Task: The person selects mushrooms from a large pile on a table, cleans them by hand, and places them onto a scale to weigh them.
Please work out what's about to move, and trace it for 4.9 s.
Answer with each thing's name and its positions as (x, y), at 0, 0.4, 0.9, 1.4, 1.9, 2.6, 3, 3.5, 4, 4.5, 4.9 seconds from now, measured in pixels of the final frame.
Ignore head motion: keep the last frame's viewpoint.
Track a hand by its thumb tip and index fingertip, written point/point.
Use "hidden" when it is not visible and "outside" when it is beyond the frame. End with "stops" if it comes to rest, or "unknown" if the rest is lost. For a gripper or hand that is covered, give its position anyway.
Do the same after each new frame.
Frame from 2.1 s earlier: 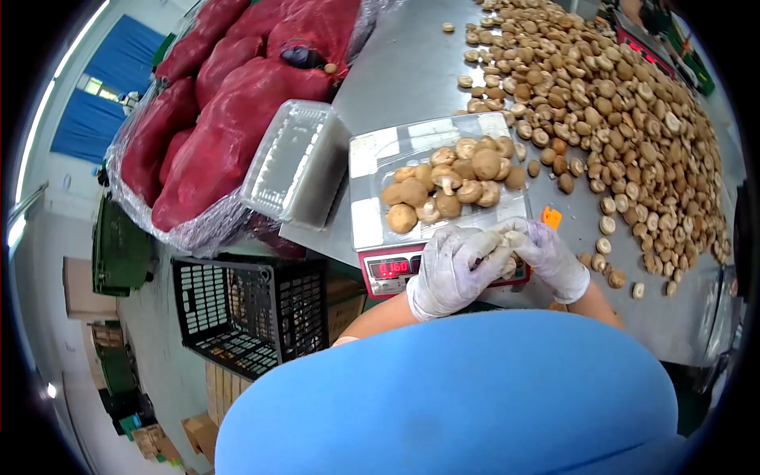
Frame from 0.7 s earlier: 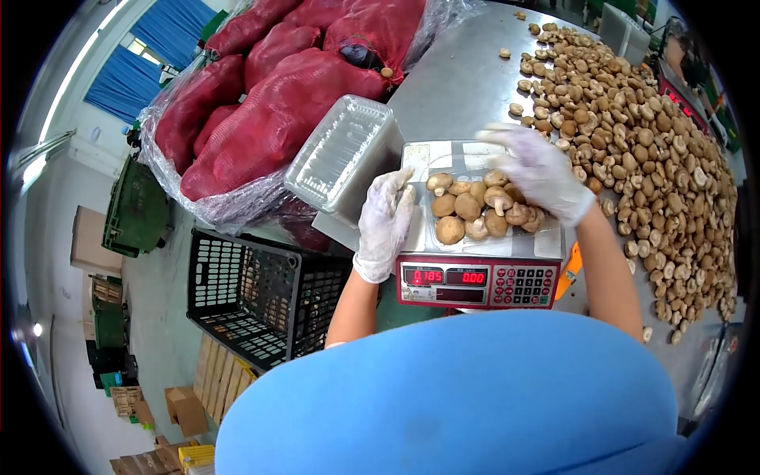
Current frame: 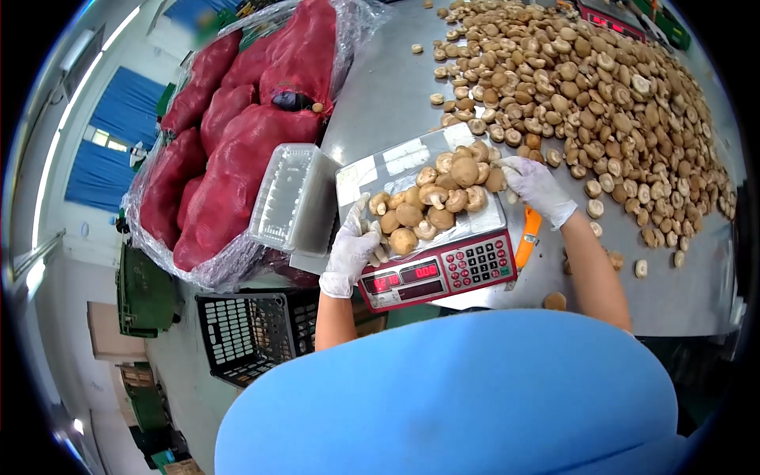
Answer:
clear plastic tray full of mushrooms: (437, 196) (560, 224) (669, 321) (695, 304) (709, 306) (709, 306) hidden hidden hidden hidden hidden
clear plastic tray: hidden hidden hidden hidden (284, 187) (284, 188) (334, 156) (428, 192) stops
brown mushroom: hidden hidden hidden (569, 262) (569, 262) (569, 262) (569, 262) (554, 283) (549, 289) (536, 287) (525, 281)
left hand: (379, 226)/(370, 200) (505, 234)/(494, 185) (650, 310)/(656, 272) (500, 183)/(488, 146) (274, 210)/(259, 204) (267, 221)/(255, 215) (323, 218)/(320, 206) (552, 307)/(573, 263) (544, 301)/(569, 269) (551, 298)/(559, 269) (539, 277)/(549, 270)
right hand: (505, 173)/(496, 162) (625, 233)/(617, 222) (682, 353)/(682, 346) (695, 350)/(693, 345) (612, 282)/(638, 257) (636, 251)/(642, 241) (595, 236)/(598, 224) (571, 273)/(564, 263) (554, 294)/(561, 279) (588, 278)/(590, 276) (584, 301)/(587, 293)

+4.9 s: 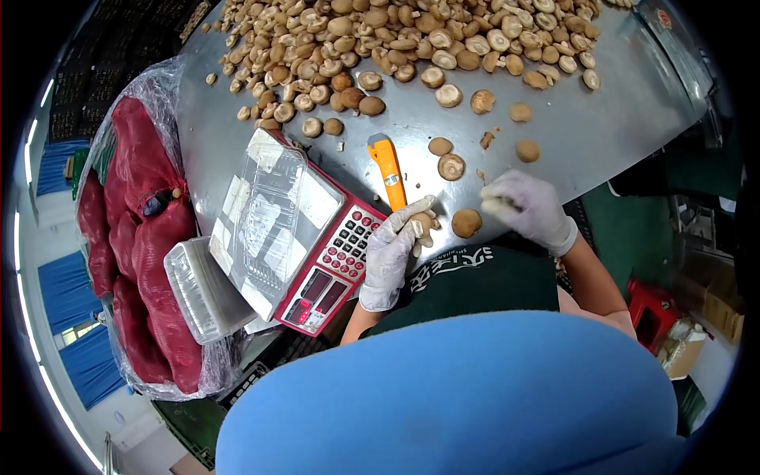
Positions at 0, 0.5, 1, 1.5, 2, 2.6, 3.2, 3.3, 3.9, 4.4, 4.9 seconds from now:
brown mushroom: (467, 222) (526, 119) hidden hidden hidden hidden hidden hidden hidden hidden hidden
brown mushroom: (420, 222) (416, 204) hidden hidden hidden hidden hidden hidden hidden hidden hidden
bunch of loose mushrooms: hidden hidden (481, 118) (586, 220) hidden hidden hidden hidden hidden hidden hidden
small handful of mushrooms: hidden hidden hidden hidden (639, 193) (556, 198) (551, 92) (562, 105) (504, 168) (465, 173) (441, 196)
left hand: (417, 221)/(429, 202) (449, 208)/(431, 188) (492, 149)/(466, 91) (577, 245)/(596, 197) (505, 152)/(501, 132) (569, 195)/(565, 163) (579, 253)/(585, 243) (581, 265)/(584, 262) (484, 132)/(516, 148) (469, 182)/(469, 151) (464, 220)/(454, 173)
right hand: (492, 206)/(491, 194) (522, 136)/(524, 103) (460, 87)/(451, 75) (588, 190)/(587, 182) (642, 187)/(624, 181) (564, 177)/(560, 170) (560, 80)/(541, 79) (590, 89)/(553, 86) (510, 167)/(504, 140) (479, 200)/(481, 154) (483, 216)/(481, 195)

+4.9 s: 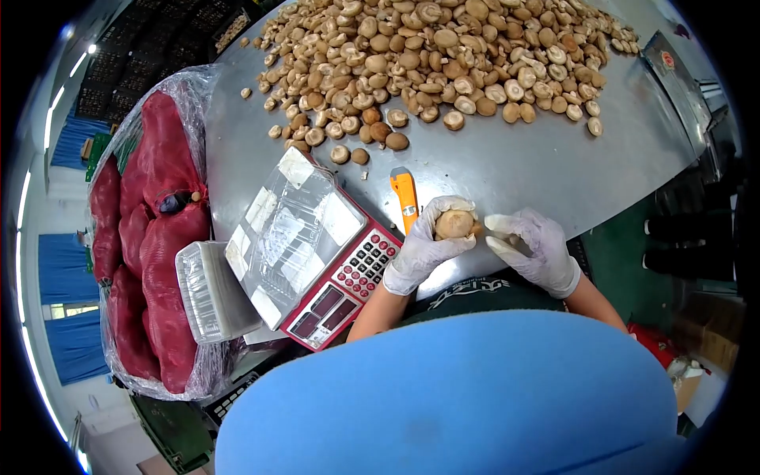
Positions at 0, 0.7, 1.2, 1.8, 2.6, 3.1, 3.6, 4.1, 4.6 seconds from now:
small handful of mushrooms: (455, 226) (455, 241) (458, 241) (457, 248) (442, 241) (450, 239) (448, 244) (281, 221) (281, 219)
left hand: (473, 248)/(467, 205) (467, 246)/(468, 224) (475, 252)/(471, 227) (467, 260)/(468, 230) (461, 250)/(449, 222) (461, 249)/(455, 222) (452, 253)/(450, 226) (319, 224)/(299, 211) (316, 212)/(293, 198)
right hand: (490, 245)/(490, 226) (488, 221)/(490, 217) (483, 232)/(487, 223) (478, 248)/(477, 240) (480, 257)/(498, 258) (471, 247)/(471, 236) (509, 192)/(511, 191) (537, 196)/(537, 190) (610, 122)/(611, 110)

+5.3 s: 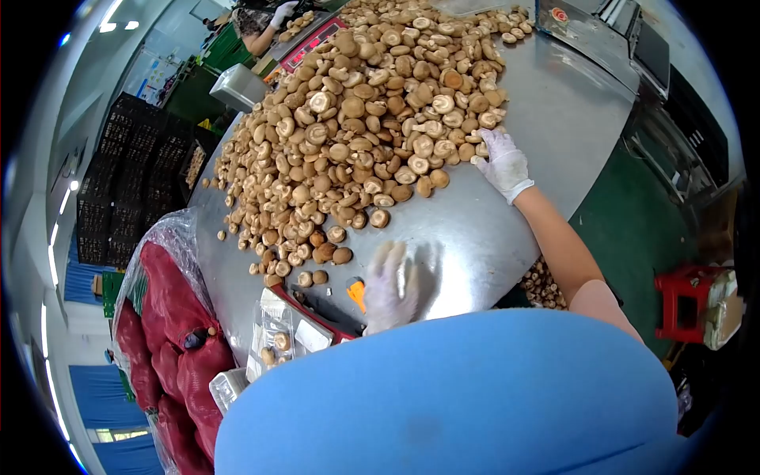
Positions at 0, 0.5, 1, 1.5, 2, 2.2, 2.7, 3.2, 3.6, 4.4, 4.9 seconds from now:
handful of brown mushrooms: hidden hidden (427, 200) (423, 257) (408, 284) (416, 271) (410, 293) (418, 295) (425, 297) (429, 307) (427, 301)
few brown mushrooms: hidden hidden hidden hidden (542, 247) (539, 257) (532, 277) (526, 293) (512, 308) (517, 307) hidden
left hand: (412, 267)/(403, 243) (447, 157)/(440, 121) (433, 215)/(429, 188) (439, 282)/(436, 257) (425, 283)/(403, 259) (432, 275)/(411, 250) (424, 294)/(414, 282) (429, 300)/(423, 287) (433, 305)/(428, 285) (438, 319)/(430, 291) (410, 297)/(437, 293)
right hand: (477, 158)/(481, 136) (463, 193)/(468, 184) (478, 173)/(476, 162) (456, 218)/(442, 194) (546, 256)/(535, 232) (521, 291)/(510, 265) (525, 292)/(528, 289) (517, 303)/(517, 293) (517, 296)/(498, 307) (505, 319)/(512, 310) (517, 287)/(516, 280)

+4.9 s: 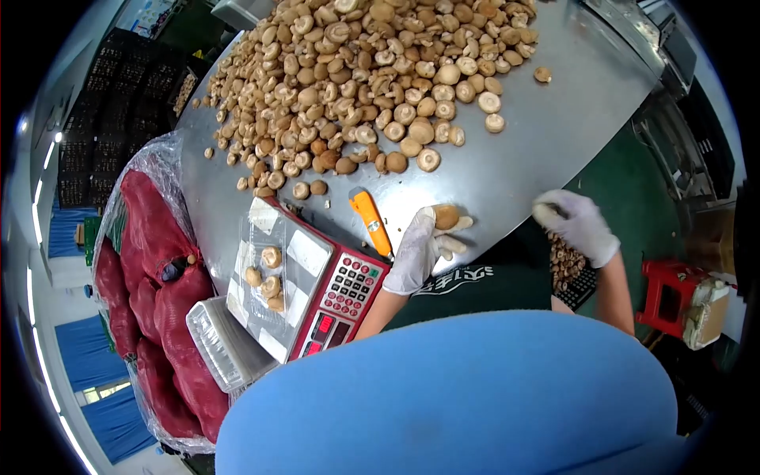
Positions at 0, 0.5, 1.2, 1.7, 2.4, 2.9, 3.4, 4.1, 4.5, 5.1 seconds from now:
handful of brown mushrooms: (444, 216) (489, 188) hidden hidden hidden hidden hidden hidden hidden hidden
handful of tan mushrooms: hidden hidden hidden (523, 97) (539, 103) (528, 108) (485, 140) (403, 202) (361, 229) (248, 289)
handful of brown mushrooms: hidden hidden hidden hidden (418, 133) (418, 141) (378, 210) (376, 230) (346, 264) (250, 299)
left hand: (427, 208)/(454, 210) (468, 208)/(475, 212) (478, 169)/(479, 169) (463, 82)/(456, 59) (406, 178)/(431, 196) (427, 155)/(412, 120) (391, 228)/(373, 187) (391, 235)/(362, 213) (359, 262)/(318, 242) (269, 293)/(229, 289)
right hand: (541, 212)/(539, 206) (481, 199)/(474, 172) (475, 100)/(500, 89) (515, 88)/(514, 95) (549, 77)/(528, 87) (539, 72)/(518, 84) (412, 118)/(399, 105) (398, 210)/(390, 191) (360, 226)/(345, 222) (258, 292)/(233, 283)

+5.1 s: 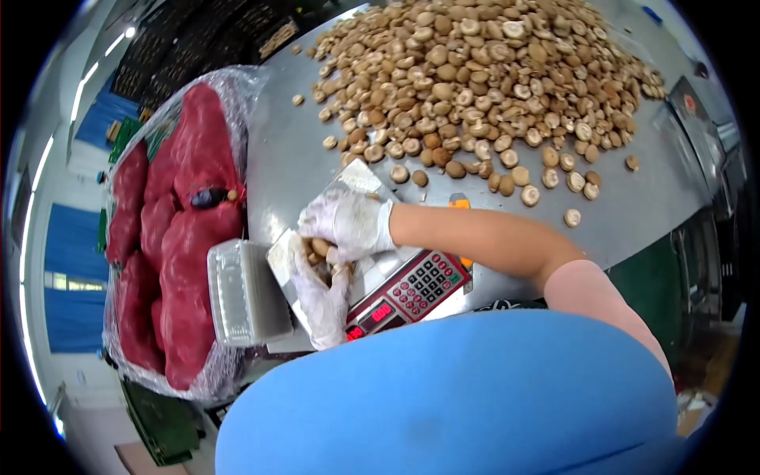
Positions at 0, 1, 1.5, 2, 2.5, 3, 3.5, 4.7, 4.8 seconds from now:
few pale mushrooms: hidden hidden (517, 198) (509, 229) (513, 221) (520, 201) (519, 219) (471, 261) (468, 272)
handful of tan mushrooms: hidden hidden hidden hidden (566, 199) (563, 197) (569, 191) (499, 215) (463, 201)
left hand: (346, 259)/(297, 237) (462, 205)/(455, 170) (519, 220)/(526, 196) (514, 250)/(516, 236) (522, 229)/(517, 210) (526, 207)/(526, 195) (531, 234)/(529, 204) (486, 277)/(481, 236) (486, 289)/(483, 246)
right hand: (331, 254)/(304, 233) (530, 144)/(524, 136) (537, 168)/(530, 155) (494, 167)/(487, 161) (568, 182)/(565, 183) (565, 207)/(563, 186) (562, 190)/(558, 172) (493, 208)/(477, 200) (459, 200)/(441, 195)

